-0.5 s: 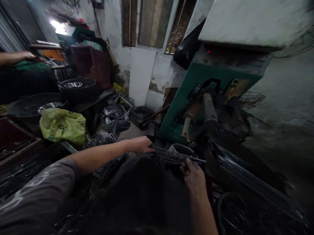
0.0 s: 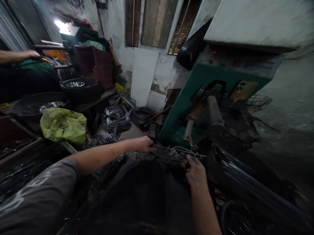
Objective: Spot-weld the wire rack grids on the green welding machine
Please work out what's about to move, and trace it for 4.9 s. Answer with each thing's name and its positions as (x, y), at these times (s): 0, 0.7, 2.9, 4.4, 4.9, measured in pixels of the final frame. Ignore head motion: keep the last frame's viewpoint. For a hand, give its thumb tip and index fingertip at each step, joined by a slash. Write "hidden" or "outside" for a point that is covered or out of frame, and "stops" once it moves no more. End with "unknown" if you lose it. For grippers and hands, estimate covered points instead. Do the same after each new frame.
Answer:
wire rack grid: (173, 155) (172, 152) (175, 152) (182, 154) (183, 153)
left hand: (155, 150)/(149, 150) (157, 147)/(152, 146) (162, 146)/(156, 146) (163, 149)/(158, 149) (161, 148)/(158, 149)
right hand: (186, 155)/(189, 157) (188, 148)/(189, 150) outside unknown

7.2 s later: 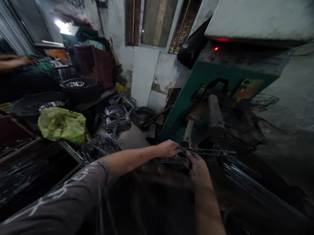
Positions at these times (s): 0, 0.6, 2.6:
left hand: (182, 151)/(176, 153) (183, 150)/(178, 151) (188, 152)/(184, 151)

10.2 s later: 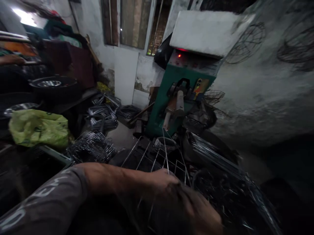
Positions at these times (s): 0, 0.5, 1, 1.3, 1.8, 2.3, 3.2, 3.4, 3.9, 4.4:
wire rack grid: (155, 171) (154, 184) (151, 185) (152, 185) (155, 185) (151, 185) (161, 161) (153, 166) (145, 179) (145, 180)
rectangular wire frame: (174, 173) (155, 185) (151, 187) (151, 186) (155, 186) (151, 187) (161, 162) (153, 168) (145, 181) (146, 181)
left hand: (179, 182)/(179, 189) (117, 198)/(124, 188) (123, 166)/(125, 162) (127, 160)/(128, 154) (127, 159)/(128, 152) (127, 158)/(128, 152) (129, 148)/(132, 141) (129, 152)/(134, 143) (130, 158)/(136, 153) (130, 159)/(137, 154)

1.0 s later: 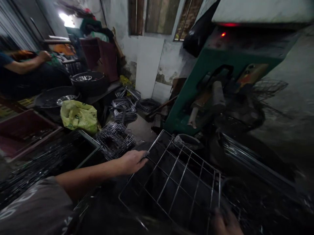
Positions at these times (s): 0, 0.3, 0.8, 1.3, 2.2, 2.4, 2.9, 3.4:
wire rack grid: (174, 183) (174, 182) (177, 183) (173, 182) (189, 161) (179, 165) (167, 175) (168, 176)
rectangular wire frame: (174, 184) (174, 183) (177, 184) (173, 184) (189, 162) (179, 166) (168, 177) (169, 177)
left hand: (147, 159)/(149, 155) (150, 153)/(151, 147) (150, 152)/(150, 146) (150, 151)/(151, 145) (155, 142)/(156, 135) (155, 146)/(158, 138) (154, 152)/(159, 148) (154, 153)/(160, 149)
right hand: (217, 206)/(216, 205) (214, 202)/(215, 200) (213, 197)/(215, 198) (212, 194)/(212, 193) (242, 177)/(240, 178) (240, 180)/(233, 180) (248, 223)/(247, 227) (235, 221)/(238, 227)

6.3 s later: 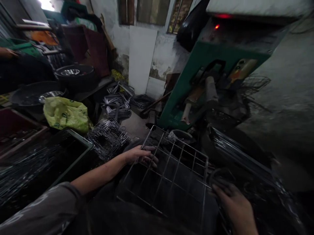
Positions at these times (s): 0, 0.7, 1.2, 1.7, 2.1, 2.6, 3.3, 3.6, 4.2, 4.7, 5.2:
wire rack grid: (166, 175) (168, 175) (166, 174) (167, 172) (167, 171) (167, 170) (166, 165) (170, 162) (178, 153) (178, 151) (179, 151)
rectangular wire frame: (166, 176) (168, 176) (167, 175) (167, 173) (167, 172) (167, 171) (166, 167) (170, 163) (179, 154) (179, 152) (180, 152)
small bent wire hook: (220, 175) (207, 163) (197, 155) (183, 148) (180, 146) (179, 146) (180, 144) (181, 139) (184, 130) stops
left hand: (151, 152)/(157, 148) (150, 152)/(158, 148) (151, 152)/(158, 149) (151, 152)/(159, 149) (150, 152)/(158, 148) (148, 154)/(157, 149) (146, 153)/(156, 147) (150, 149)/(157, 142) (159, 142)/(163, 135) (159, 143)/(163, 134) (157, 144)/(163, 134)

